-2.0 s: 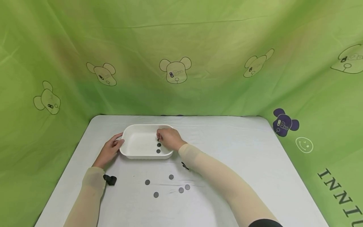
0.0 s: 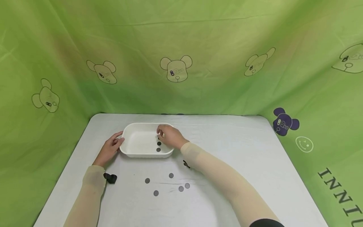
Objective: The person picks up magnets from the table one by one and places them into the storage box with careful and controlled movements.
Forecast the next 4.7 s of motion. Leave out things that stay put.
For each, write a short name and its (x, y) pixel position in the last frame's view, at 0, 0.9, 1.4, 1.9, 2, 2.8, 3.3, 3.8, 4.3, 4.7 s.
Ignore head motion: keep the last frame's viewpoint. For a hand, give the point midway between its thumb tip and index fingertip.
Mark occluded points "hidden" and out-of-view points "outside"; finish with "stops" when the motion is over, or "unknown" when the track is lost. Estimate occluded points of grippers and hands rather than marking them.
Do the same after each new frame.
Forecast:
right hand: (167, 135) (175, 138) (183, 145) (189, 160) (190, 162) (196, 182) (197, 185) stops

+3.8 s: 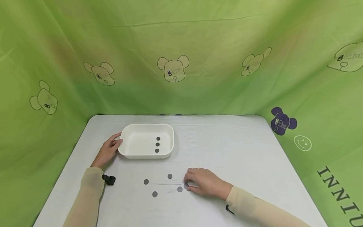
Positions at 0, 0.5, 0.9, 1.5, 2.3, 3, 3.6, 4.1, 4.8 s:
dark round magnet: (186, 186) (186, 186) (186, 186) (186, 187) (185, 188) (183, 186) (183, 170) (180, 161) (175, 148)
right hand: (195, 186) (195, 186) (194, 187) (195, 188) (194, 190) (193, 187) (193, 171) (191, 162) (185, 148)

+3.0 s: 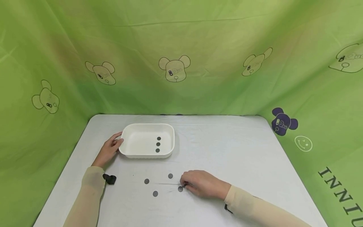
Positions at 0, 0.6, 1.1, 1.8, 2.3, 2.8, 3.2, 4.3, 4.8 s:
dark round magnet: (184, 185) (183, 169) (181, 160) (176, 147) (170, 141) (167, 139) (165, 138) (162, 140) (162, 143)
right hand: (193, 187) (194, 171) (191, 161) (186, 148) (181, 142) (177, 139) (175, 138) (172, 141) (172, 143)

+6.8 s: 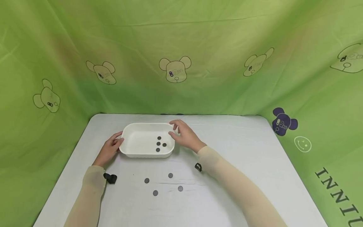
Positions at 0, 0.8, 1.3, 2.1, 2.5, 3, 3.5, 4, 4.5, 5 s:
left hand: (133, 135) (134, 135) (134, 135) (135, 132) (153, 141) (176, 157) (188, 174) (192, 183) (192, 186) (191, 187)
right hand: (179, 128) (181, 136) stops

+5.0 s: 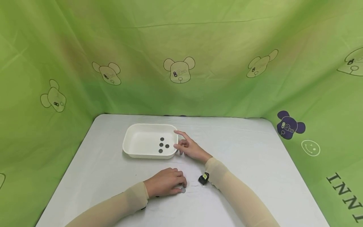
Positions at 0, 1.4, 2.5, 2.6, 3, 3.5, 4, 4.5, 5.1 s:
dark round magnet: (183, 190) (183, 191) (186, 193) (186, 192) (182, 183) (172, 166) (161, 149) (154, 140) (155, 137)
left hand: (193, 189) (194, 192) (195, 193) (195, 192) (191, 183) (181, 165) (170, 148) (164, 139) (165, 136)

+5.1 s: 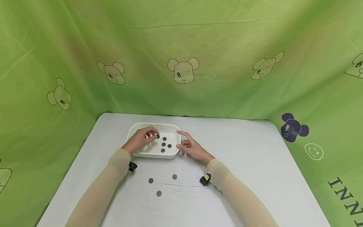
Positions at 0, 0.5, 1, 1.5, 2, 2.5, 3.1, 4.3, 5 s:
left hand: (167, 136) (170, 137) (170, 138) (169, 138) (169, 138) (168, 138) (168, 136) (176, 150) (181, 165)

